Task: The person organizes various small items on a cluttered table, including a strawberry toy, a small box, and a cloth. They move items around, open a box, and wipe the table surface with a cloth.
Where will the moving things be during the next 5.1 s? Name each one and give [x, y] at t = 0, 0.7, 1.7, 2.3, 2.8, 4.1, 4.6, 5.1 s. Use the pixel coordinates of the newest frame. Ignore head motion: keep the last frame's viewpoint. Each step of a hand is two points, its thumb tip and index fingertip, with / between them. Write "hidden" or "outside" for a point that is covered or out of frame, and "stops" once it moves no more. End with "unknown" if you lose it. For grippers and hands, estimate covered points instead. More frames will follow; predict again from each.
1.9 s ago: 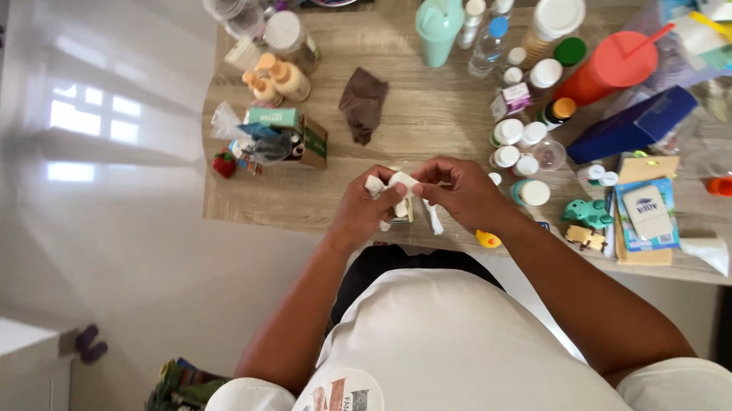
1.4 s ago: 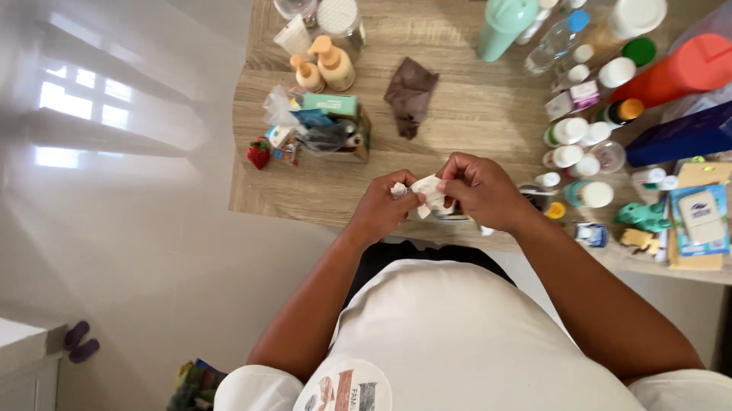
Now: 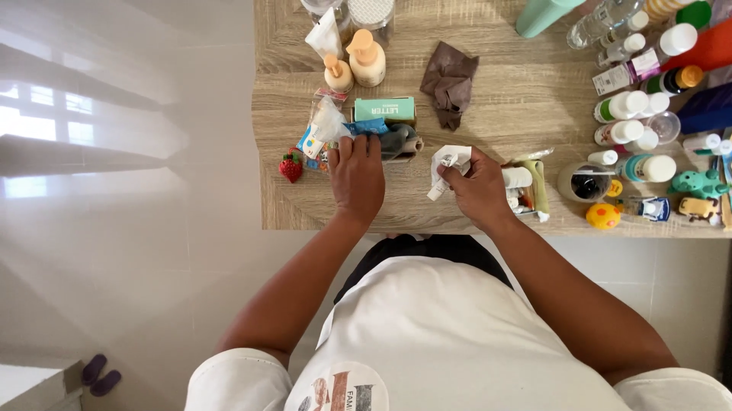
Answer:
crumpled white paper wrapper: [448, 167] [458, 143] [424, 175] [425, 181] stops
clear plastic bag with black cable: [389, 142] [341, 124] [380, 187] stops
mint green LETTER box: [384, 110] [384, 110] [384, 110] [384, 110] [384, 110] [393, 132] [391, 142] [390, 110]
blue plastic pouch: [366, 127] [366, 127] [366, 127] [373, 142] [373, 146] hidden hidden [377, 142]
small blister pack with tube: hidden [401, 130] [401, 130] [404, 135] [406, 129] [428, 133] stops
left hand: [370, 149]/[373, 142] [326, 131]/[331, 130] [342, 143]/[336, 111] [360, 154]/[363, 151] [363, 159]/[371, 151] [382, 146]/[388, 121] [382, 155]/[390, 130] [385, 124]/[381, 119]
right hand: [442, 169]/[445, 162] [448, 148]/[456, 143] [423, 185]/[431, 155] [411, 138]/[420, 130] [422, 127]/[423, 129] [419, 131]/[420, 120] [419, 134]/[418, 115] [415, 130]/[417, 128]

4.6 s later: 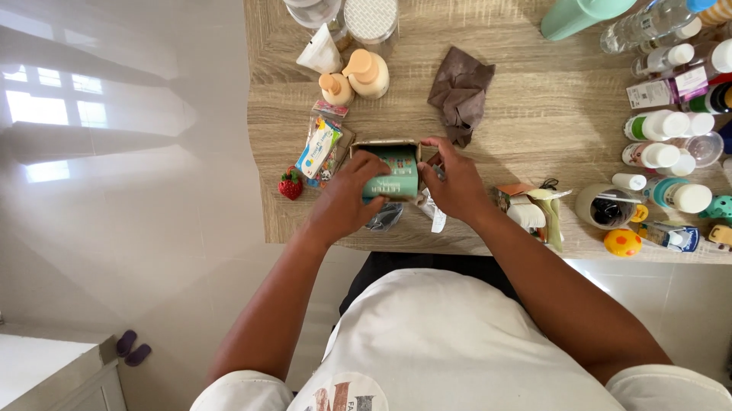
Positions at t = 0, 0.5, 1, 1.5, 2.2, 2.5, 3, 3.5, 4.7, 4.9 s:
mint green LETTER box: [391, 185] [391, 150] [386, 150] [382, 151] [382, 151] [382, 151] [382, 151] hidden [391, 152] [386, 135]
gold packet of black forks: hidden hidden [395, 155] [473, 104] [446, 130] stops
blue plastic pouch: hidden [377, 182] [377, 182] [368, 183] [376, 174] [327, 166] [341, 172] [393, 164] [466, 118] [466, 120]
beige paper tube: [406, 182] [406, 182] [406, 182] [406, 182] [406, 182] [399, 181] [412, 175] hidden [460, 137] [461, 139]
small blister pack with tube: [435, 167] [437, 168] [439, 157] [490, 131] [457, 158] [424, 190] [452, 188] [431, 184] [497, 143] [496, 144]
left hand: [382, 196]/[391, 172] [385, 164]/[381, 159] [381, 136]/[375, 128] [365, 185]/[353, 160] [358, 175]/[363, 168] [307, 159]/[316, 155] [327, 167]/[334, 160] [404, 169]/[400, 144] [419, 200]/[396, 179] [403, 199]/[394, 177]
right hand: [424, 167]/[423, 144] [419, 164]/[421, 163] [411, 156]/[412, 152] [488, 101]/[488, 113] [433, 163]/[432, 154] [408, 187]/[410, 174] [423, 181]/[418, 168] [399, 191]/[397, 178] [460, 135]/[468, 123] [457, 136]/[465, 124]

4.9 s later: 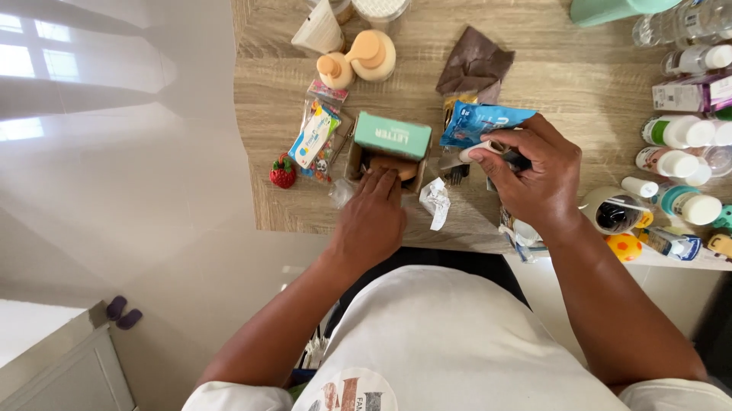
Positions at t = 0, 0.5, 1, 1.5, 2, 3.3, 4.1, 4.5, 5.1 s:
mint green LETTER box: [392, 135] [400, 156] stops
blue plastic pouch: [483, 123] [479, 139] [547, 139] [428, 183] [411, 194] [398, 177] [403, 176] [405, 178] [399, 176]
beige paper tube: [478, 151] [475, 166] [506, 181] [440, 206] hidden hidden [431, 178] stops
small blister pack with tube: [517, 160] [509, 174] [582, 198] [468, 217] [455, 216] hidden [477, 206] [483, 220] [435, 197]
open brown cardboard box: [388, 162] [403, 171] [401, 166] [399, 166] [402, 173] stops
left hand: [407, 204]/[397, 178] [402, 201]/[410, 173] [416, 205]/[407, 167] [414, 199]/[413, 176] [403, 189]/[411, 179] [378, 193]/[376, 173] [382, 186]/[385, 179] [391, 196]/[390, 184] [371, 204]/[361, 176]
right hand: [474, 147]/[485, 134] [471, 161]/[481, 152] [531, 177]/[542, 159] [431, 209]/[433, 197] [422, 212]/[419, 205] [418, 206]/[410, 194] [459, 192]/[453, 185] [482, 187]/[468, 193] [444, 161]/[443, 159]

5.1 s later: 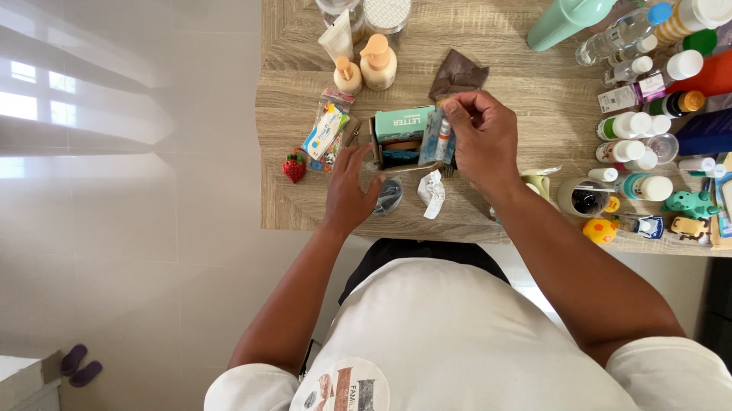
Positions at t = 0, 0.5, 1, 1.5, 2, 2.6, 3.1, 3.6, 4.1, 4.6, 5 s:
crumpled white paper wrapper: [431, 193] [431, 193] [431, 193] [431, 193] [435, 182] [435, 183] [453, 184] [427, 150] hidden hidden hidden
clear plastic bag with black cable: [387, 195] [387, 195] [387, 195] [387, 195] [383, 195] [382, 203] [410, 149] [399, 148] [391, 156] stops
small blister pack with tube: [439, 137] [409, 144] [404, 147] [400, 150] [400, 150] [400, 150] hidden hidden hidden hidden hidden
left hand: [380, 172]/[372, 144] [392, 173]/[388, 159] [391, 171]/[369, 134] [389, 173]/[380, 148] [391, 217]/[367, 180] [381, 209]/[380, 187] [401, 145]/[401, 130] [393, 166]/[391, 151] [389, 169]/[391, 153] [394, 165]/[390, 147] [394, 166]/[388, 149]
right hand: [446, 104]/[444, 106] [425, 130]/[423, 128] [398, 147]/[392, 141] [448, 154]/[454, 151] [435, 195]/[441, 177] [443, 190]/[444, 178] [463, 190]/[461, 182] [429, 139]/[424, 141] [405, 138]/[405, 141] [407, 134]/[410, 138] [409, 139]/[416, 153]

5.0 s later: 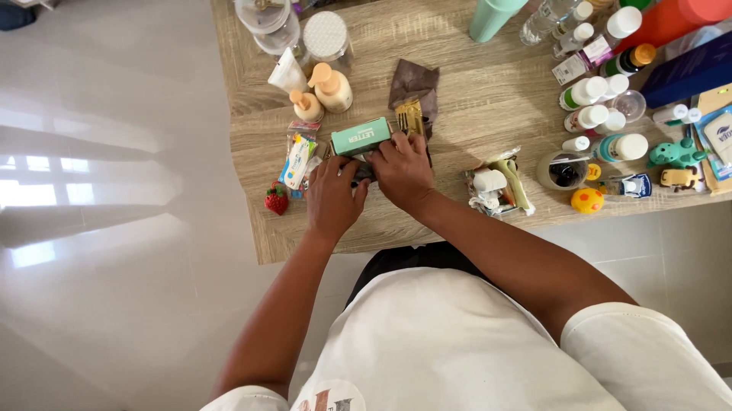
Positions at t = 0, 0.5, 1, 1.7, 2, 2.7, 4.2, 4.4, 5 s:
gold packet of black forks: [411, 120] [411, 120] [410, 131] outside outside outside outside stops
white gauze roll: [489, 180] [489, 180] [489, 180] [489, 180] hidden hidden [505, 173] [507, 169] [512, 170]
left hand: [365, 180]/[356, 166] [365, 181]/[353, 162] [381, 200]/[378, 181] [516, 178]/[515, 150] [643, 166]/[662, 140] [617, 134]/[628, 111] [502, 180]/[492, 161] [500, 178]/[492, 161] [506, 179]/[480, 156]
right hand: [371, 152]/[380, 164] [378, 155]/[383, 151] [414, 160]/[424, 151] [667, 164]/[667, 159] outside outside [508, 192]/[509, 178] [510, 187]/[510, 184] [558, 183]/[553, 179]

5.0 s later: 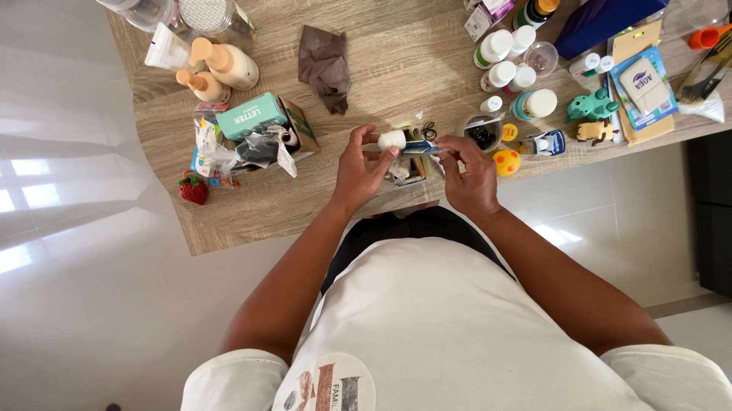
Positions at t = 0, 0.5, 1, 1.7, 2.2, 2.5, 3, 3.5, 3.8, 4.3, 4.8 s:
clear sleeve with blue sticks: [420, 147] [447, 132] [459, 133] [412, 145] [428, 146] [449, 137] [443, 145] [438, 157] [430, 157] [427, 151] [426, 149]
white gauze roll: [391, 140] [396, 147] [406, 158] [397, 138] [406, 141] stops
small translucent tube: hidden hidden hidden hidden [385, 157] [376, 156] [381, 154] [378, 145] [386, 149] [378, 148] [376, 141]
left hand: [396, 150]/[375, 127] [398, 155]/[370, 132] [406, 171]/[372, 135] [395, 147]/[384, 144] [386, 160]/[388, 150] [374, 164]/[378, 152] [385, 159]/[389, 151] [391, 143]/[389, 154] [385, 137]/[389, 156] [382, 152]/[381, 146] [384, 146]/[380, 137]
right hand: [443, 150]/[437, 146] [479, 122]/[481, 124] [491, 123]/[495, 124] [415, 154]/[417, 153] [450, 136]/[452, 138] [471, 130]/[475, 129] [467, 135]/[474, 137] [461, 148]/[467, 152] [453, 150]/[458, 154] [449, 147]/[453, 149] [449, 142]/[453, 145]

